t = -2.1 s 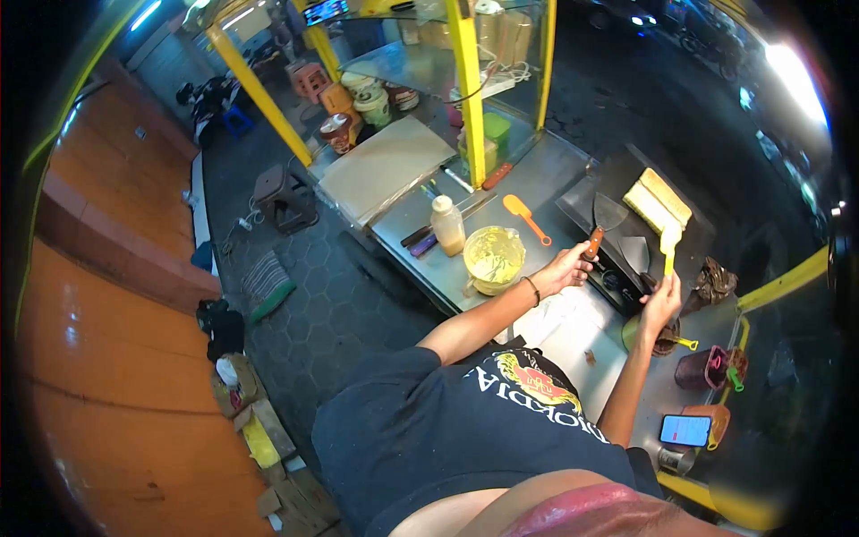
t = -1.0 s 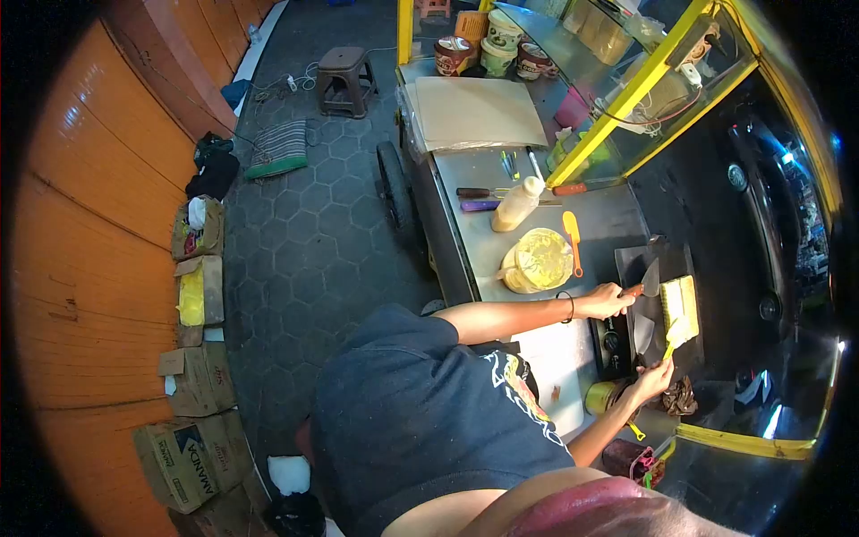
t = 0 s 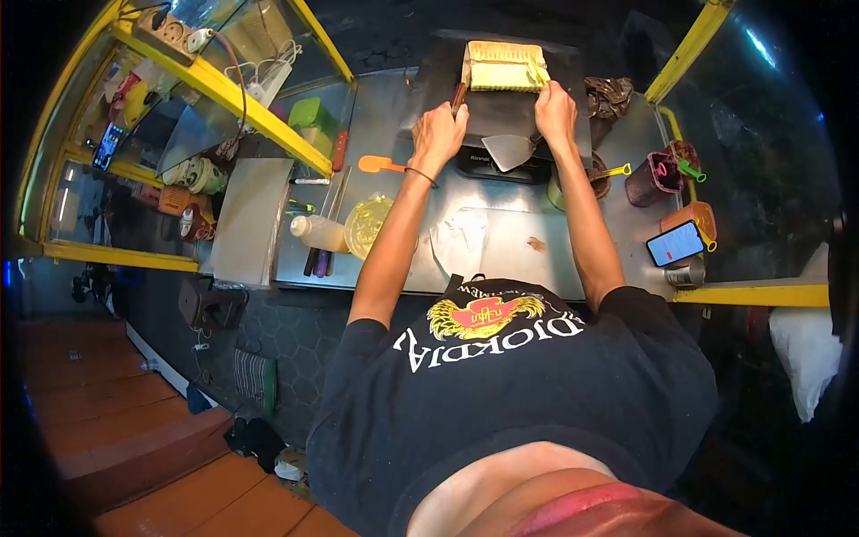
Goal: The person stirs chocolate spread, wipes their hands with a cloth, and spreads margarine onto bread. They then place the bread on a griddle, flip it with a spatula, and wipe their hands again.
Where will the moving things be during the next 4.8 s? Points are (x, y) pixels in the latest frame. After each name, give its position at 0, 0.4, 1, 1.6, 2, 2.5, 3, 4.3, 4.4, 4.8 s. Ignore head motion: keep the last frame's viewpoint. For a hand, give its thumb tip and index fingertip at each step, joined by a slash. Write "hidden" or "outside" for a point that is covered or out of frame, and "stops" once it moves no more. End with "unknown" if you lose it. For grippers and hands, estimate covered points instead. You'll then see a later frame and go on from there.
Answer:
metal scraper with orange-brown handle: (462, 89) (457, 88) (459, 104) (449, 106) (454, 106) (445, 105) (443, 101) (424, 133) stops
yellow plastic spatula: (540, 74) (486, 91) (484, 103) (532, 101) (483, 108) (513, 98) (498, 69) (367, 236) (374, 238) (383, 238)
clear plastic jug of margarine: (370, 226) (370, 226) (370, 226) (370, 226) (370, 226) (370, 226) (370, 226) (377, 236) (378, 237) (390, 235)
left hand: (466, 103)/(450, 113) (457, 105)/(445, 118) (458, 111)/(440, 128) (442, 115)/(432, 136) (448, 117)/(433, 137) (437, 116)/(429, 137) (441, 112)/(435, 130) (392, 260)/(356, 253) (395, 261)/(355, 251) (403, 261)/(361, 251)
right hand: (545, 83)/(547, 84) (506, 97)/(507, 102) (503, 113)/(502, 118) (526, 113)/(526, 121) (507, 117)/(503, 119) (517, 107)/(515, 114) (514, 69)/(512, 72) (369, 224)/(375, 219) (369, 224)/(374, 221) (385, 225)/(389, 223)

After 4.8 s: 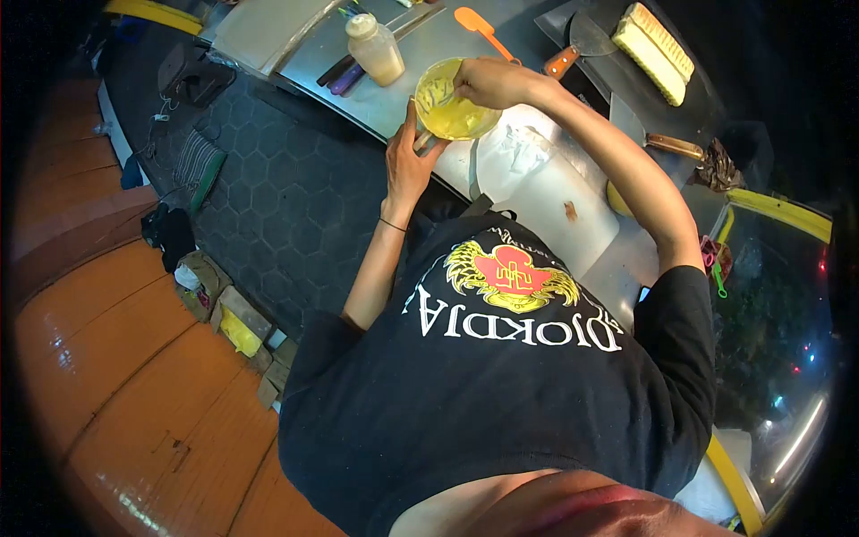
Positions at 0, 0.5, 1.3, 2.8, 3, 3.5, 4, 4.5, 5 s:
metal scraper with orange-brown handle: (578, 44) (578, 44) (590, 49) (604, 12) (603, 12) (609, 26) (585, 69) (534, 113) (560, 86)
yellow plastic spatula: (447, 99) (447, 112) (678, 57) (662, 31) (651, 30) (702, 65) (681, 70) (704, 92) (680, 77)
left hand: (450, 137)/(413, 97) (446, 140)/(410, 98) (566, 54)/(571, 77) (604, 25)/(585, 36) (605, 24)/(586, 35) (601, 38)/(580, 52) (552, 88)/(547, 110) (472, 142)/(487, 163) (523, 108)/(529, 129)
right hand: (461, 89)/(462, 89) (460, 97)/(453, 110) (683, 78)/(679, 77) (667, 46)/(661, 38) (676, 45)/(670, 37) (712, 75)/(706, 71) (705, 89)/(699, 83) (700, 112)/(694, 110) (683, 97)/(676, 102)

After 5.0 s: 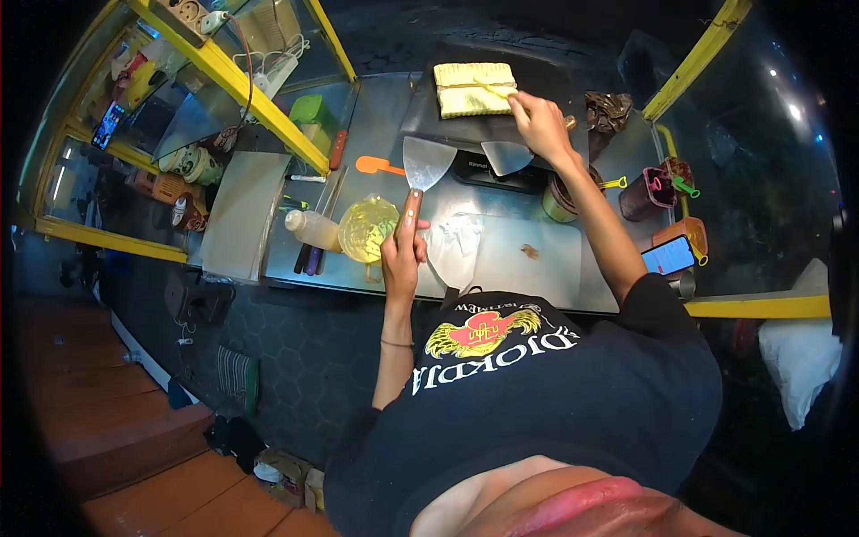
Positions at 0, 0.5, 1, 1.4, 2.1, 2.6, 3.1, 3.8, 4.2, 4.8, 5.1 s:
metal scraper with orange-brown handle: (420, 180) (427, 136) (450, 160) (455, 156) (429, 128) (437, 90) (452, 81) (501, 69) (418, 55) (457, 83) (469, 130)
metal scraper with dark wooden handle: (518, 153) (518, 153) (518, 153) (518, 153) (523, 146) (576, 103) (595, 139) (570, 74) (534, 39) (579, 104) (579, 147)
yellow plastic spatula: (494, 90) (457, 112) (413, 141) (381, 230) hidden hidden hidden hidden (379, 241) stops
bread loaf: (475, 89) (475, 89) (475, 89) (475, 89) (475, 89) (475, 89) (475, 89) (522, 72) (470, 58) (515, 83) (515, 83)
left hand: (407, 214)/(428, 222) (424, 152)/(438, 167) (445, 182)/(460, 180) (446, 190)/(456, 203) (415, 148)/(429, 164) (444, 105)/(435, 120) (448, 97)/(448, 114) (496, 87)/(483, 89) (414, 72)/(420, 85) (451, 97)/(450, 113) (467, 147)/(480, 158)
right hand: (506, 101)/(510, 108) (493, 119)/(484, 115) (445, 126)/(443, 127) (391, 205)/(389, 196) (555, 139)/(556, 140) (588, 109)/(586, 105) (613, 130)/(611, 132) (570, 59)/(570, 67) (542, 40)/(543, 38) (586, 110)/(590, 104) (606, 143)/(604, 139)

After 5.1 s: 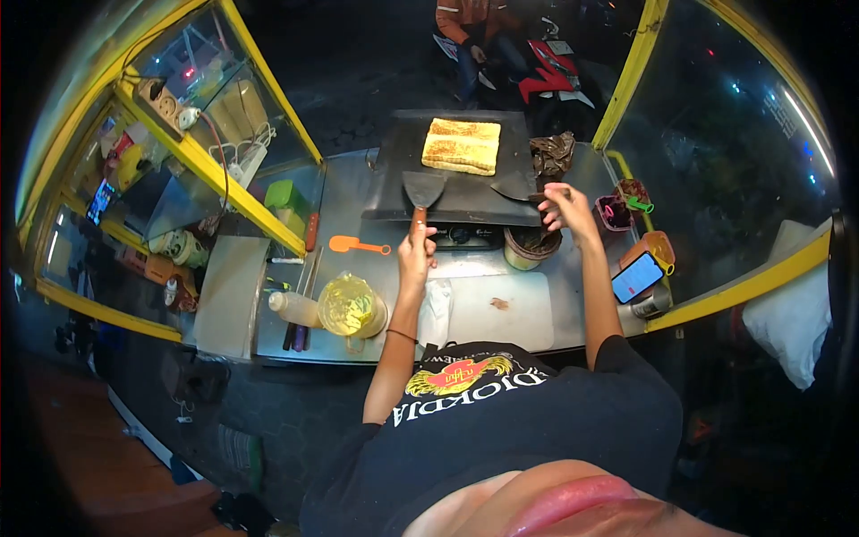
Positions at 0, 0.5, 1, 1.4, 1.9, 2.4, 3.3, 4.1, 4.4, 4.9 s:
white wiping cloth: (435, 310) (435, 310) (424, 317) (424, 315) (430, 323) (429, 329) (410, 446) (422, 401) (447, 370) (492, 342)
left hand: (419, 218)/(434, 226) (408, 278)/(418, 282) unknown
right hand: (547, 187)/(547, 183) (502, 257)/(495, 252) (430, 346)/(428, 334) (440, 335)/(442, 331) (451, 335)/(456, 331) (456, 340)/(455, 336) (397, 421)/(399, 418) (414, 376)/(406, 373) (446, 336)/(437, 343) (494, 307)/(484, 307)

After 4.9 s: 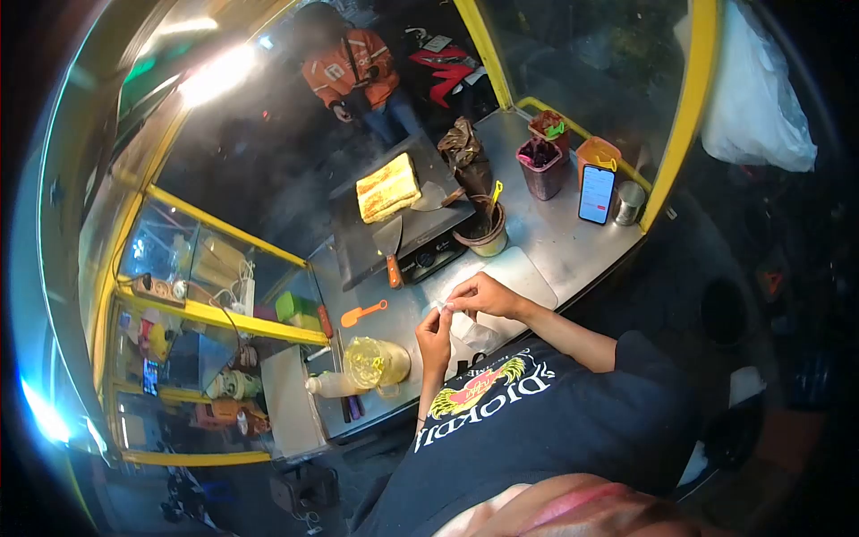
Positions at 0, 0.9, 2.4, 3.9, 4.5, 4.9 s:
white wiping cloth: (468, 332) (454, 362) (463, 333) (443, 327) (445, 339) (444, 318)
left hand: (447, 305)/(454, 310) (431, 347)/(437, 349) (440, 319)/(448, 333) (444, 313)/(448, 311) (443, 324)/(448, 324) (440, 308)/(444, 316)
right hand: (450, 303)/(446, 308) (433, 336)/(438, 345) (456, 299)/(454, 315) (432, 299)/(430, 297) (434, 314)/(433, 312) (446, 292)/(445, 288)

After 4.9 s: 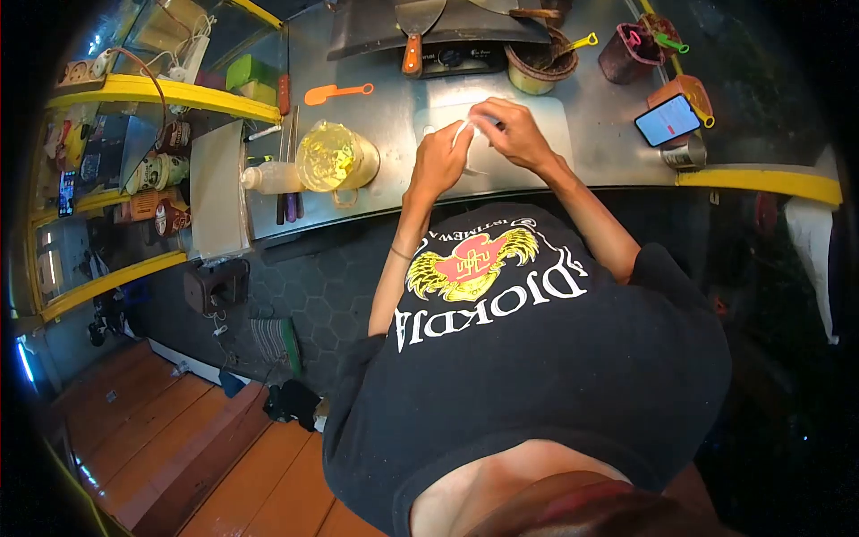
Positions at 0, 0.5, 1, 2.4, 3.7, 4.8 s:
metal scraper with dark wooden handle: (513, 9) (513, 9) (513, 9) (513, 9) (513, 9) outside
white wiping cloth: (463, 138) (445, 188) (460, 188) (456, 190) (423, 138) (415, 183)
small torn piece of white tissue: hidden (523, 141) (507, 132) (594, 77) hidden hidden
left hand: (466, 125)/(462, 136) (451, 156)/(455, 163) (468, 170)/(465, 171) (463, 154)/(468, 157) (412, 132)/(407, 116) (409, 268)/(420, 264)
right hand: (482, 110)/(480, 104) (526, 137)/(524, 132) (511, 131)/(516, 129) (602, 79)/(589, 73) outside outside

